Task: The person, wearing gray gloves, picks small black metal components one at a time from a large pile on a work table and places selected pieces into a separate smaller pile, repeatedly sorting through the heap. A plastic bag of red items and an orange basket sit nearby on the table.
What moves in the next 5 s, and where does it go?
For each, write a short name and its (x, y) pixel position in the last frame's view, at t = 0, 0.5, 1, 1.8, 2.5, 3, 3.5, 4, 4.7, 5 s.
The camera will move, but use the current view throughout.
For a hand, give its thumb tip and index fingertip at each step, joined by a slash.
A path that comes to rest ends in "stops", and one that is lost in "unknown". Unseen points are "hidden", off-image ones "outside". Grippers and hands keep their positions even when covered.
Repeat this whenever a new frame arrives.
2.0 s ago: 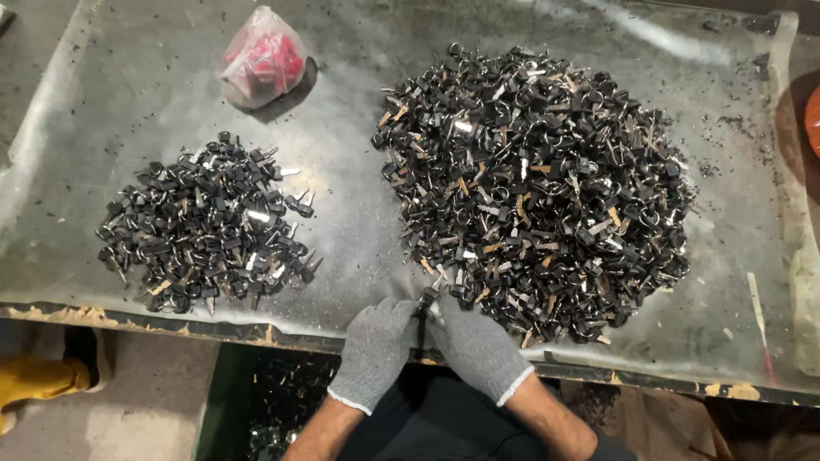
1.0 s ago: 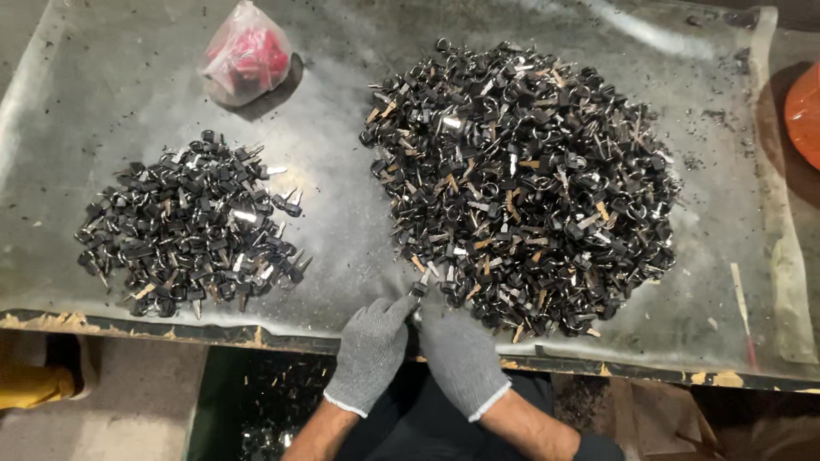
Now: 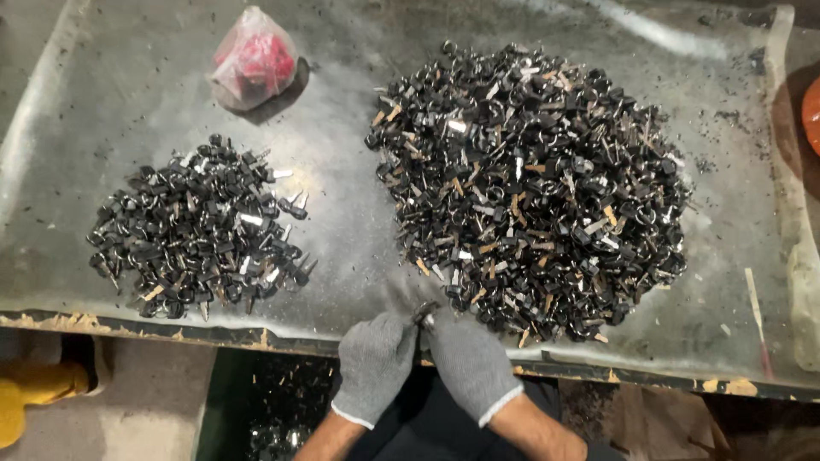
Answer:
black-headed keys on a ring: (423, 312) (420, 320) (416, 295) (421, 298) (418, 296) (426, 304) (388, 290) (313, 251) stops
black-headed keys on a ring: hidden hidden hidden hidden hidden hidden hidden (440, 275) (433, 306) (423, 301)
small silver metal tool: (429, 320) (422, 341) (427, 313) (431, 307) (435, 301) (435, 309) (435, 318) (436, 334) (456, 320) (434, 315)
left hand: (411, 328)/(404, 333) (403, 310)/(423, 286) (407, 318)/(403, 307) (405, 318)/(407, 313) (404, 319)/(401, 300) (408, 325)/(403, 326) (377, 297)/(374, 302) (443, 305)/(440, 285) (424, 320)/(418, 298) (413, 322)/(411, 311)
right hand: (433, 326)/(439, 302) (424, 358)/(435, 292) (425, 335)/(435, 291) (430, 321)/(441, 301) (421, 313)/(429, 292) (437, 331)/(444, 325) (429, 336)/(443, 306) (436, 352)/(444, 337) (455, 340)/(470, 320) (430, 335)/(445, 313)

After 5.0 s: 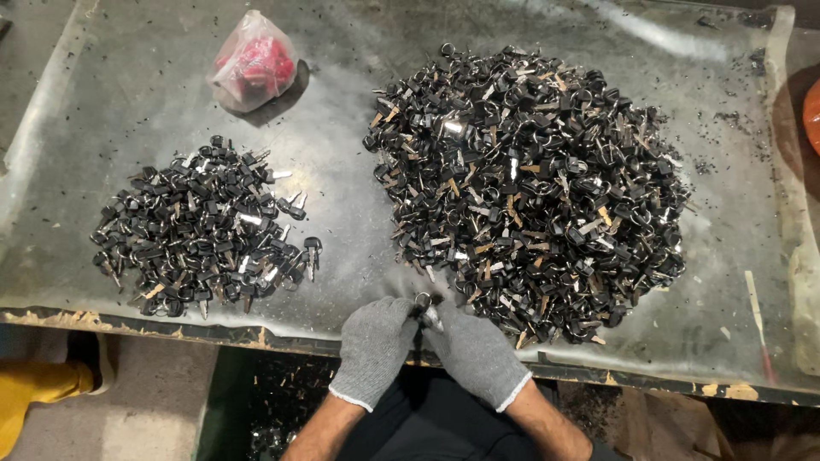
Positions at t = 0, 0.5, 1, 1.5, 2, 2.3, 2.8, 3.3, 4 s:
small silver metal tool: (433, 316) (434, 315) (434, 313) (431, 315) (428, 318) (427, 319) (430, 322) (442, 337) (436, 327)
left hand: (413, 323)/(410, 312) (410, 318)/(410, 309) (411, 321)/(412, 313) (410, 322)/(411, 315) (405, 324)/(416, 299) (406, 328)/(407, 314) (409, 333)/(401, 331) (425, 349)/(415, 332) (416, 322)/(409, 301)
right hand: (430, 336)/(444, 314) (440, 322)/(450, 315) (437, 331)/(451, 279) (440, 323)/(446, 303) (428, 329)/(438, 324) (431, 335)/(442, 331) (426, 341)/(439, 323) (443, 352)/(447, 312) (437, 341)/(441, 322)

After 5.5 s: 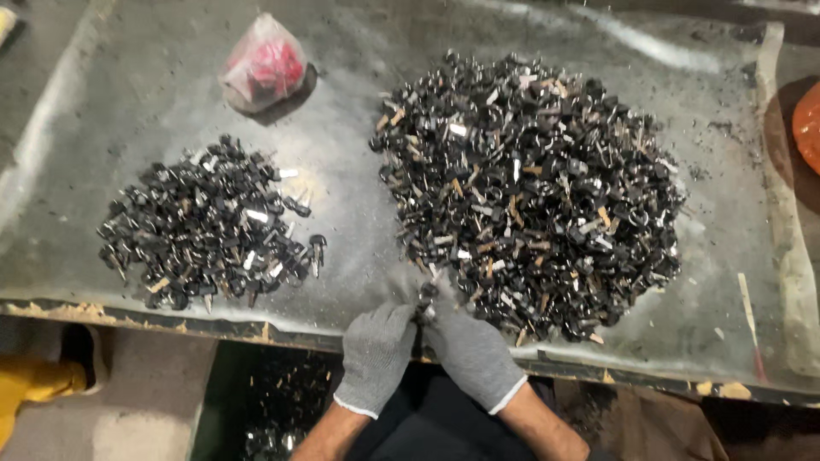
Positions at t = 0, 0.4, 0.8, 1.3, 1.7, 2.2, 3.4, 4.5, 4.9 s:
black-headed keys on a ring: (427, 298) (426, 308) (428, 311) (325, 246) stops
black-headed keys on a ring: hidden hidden hidden (416, 262) (431, 307) (428, 305) (429, 297) (426, 293) (430, 287)
small silver metal tool: (429, 312) hidden hidden hidden (446, 315) hidden (445, 311) (433, 309) hidden
left hand: (411, 321)/(409, 309) (413, 329)/(408, 327) (413, 327)/(406, 329) (426, 271)/(415, 254) (420, 324)/(416, 305) (413, 321)/(418, 311) (408, 318)/(411, 294) (412, 313)/(411, 301) (408, 323)/(420, 298)
right hand: (431, 327)/(447, 280) (434, 330)/(448, 310) (431, 328)/(447, 305) (433, 337)/(441, 290) (443, 336)/(462, 322) (435, 328)/(446, 321) (440, 324)/(452, 280) (434, 318)/(440, 291) (435, 325)/(442, 316)

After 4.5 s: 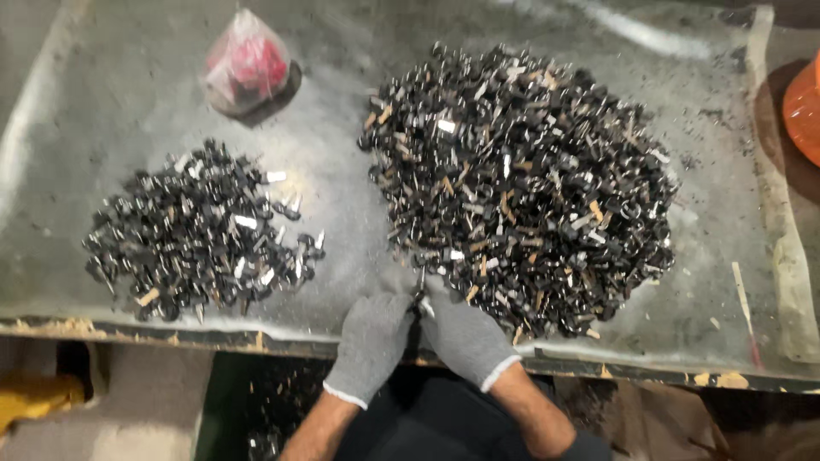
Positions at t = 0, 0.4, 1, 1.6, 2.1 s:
left hand: (407, 313)/(406, 301) (403, 323)/(414, 297) (407, 325)/(404, 321) stops
right hand: (429, 317)/(434, 289) (430, 323)/(437, 314) (442, 332)/(445, 312) (441, 328)/(442, 287) (439, 327)/(438, 271)

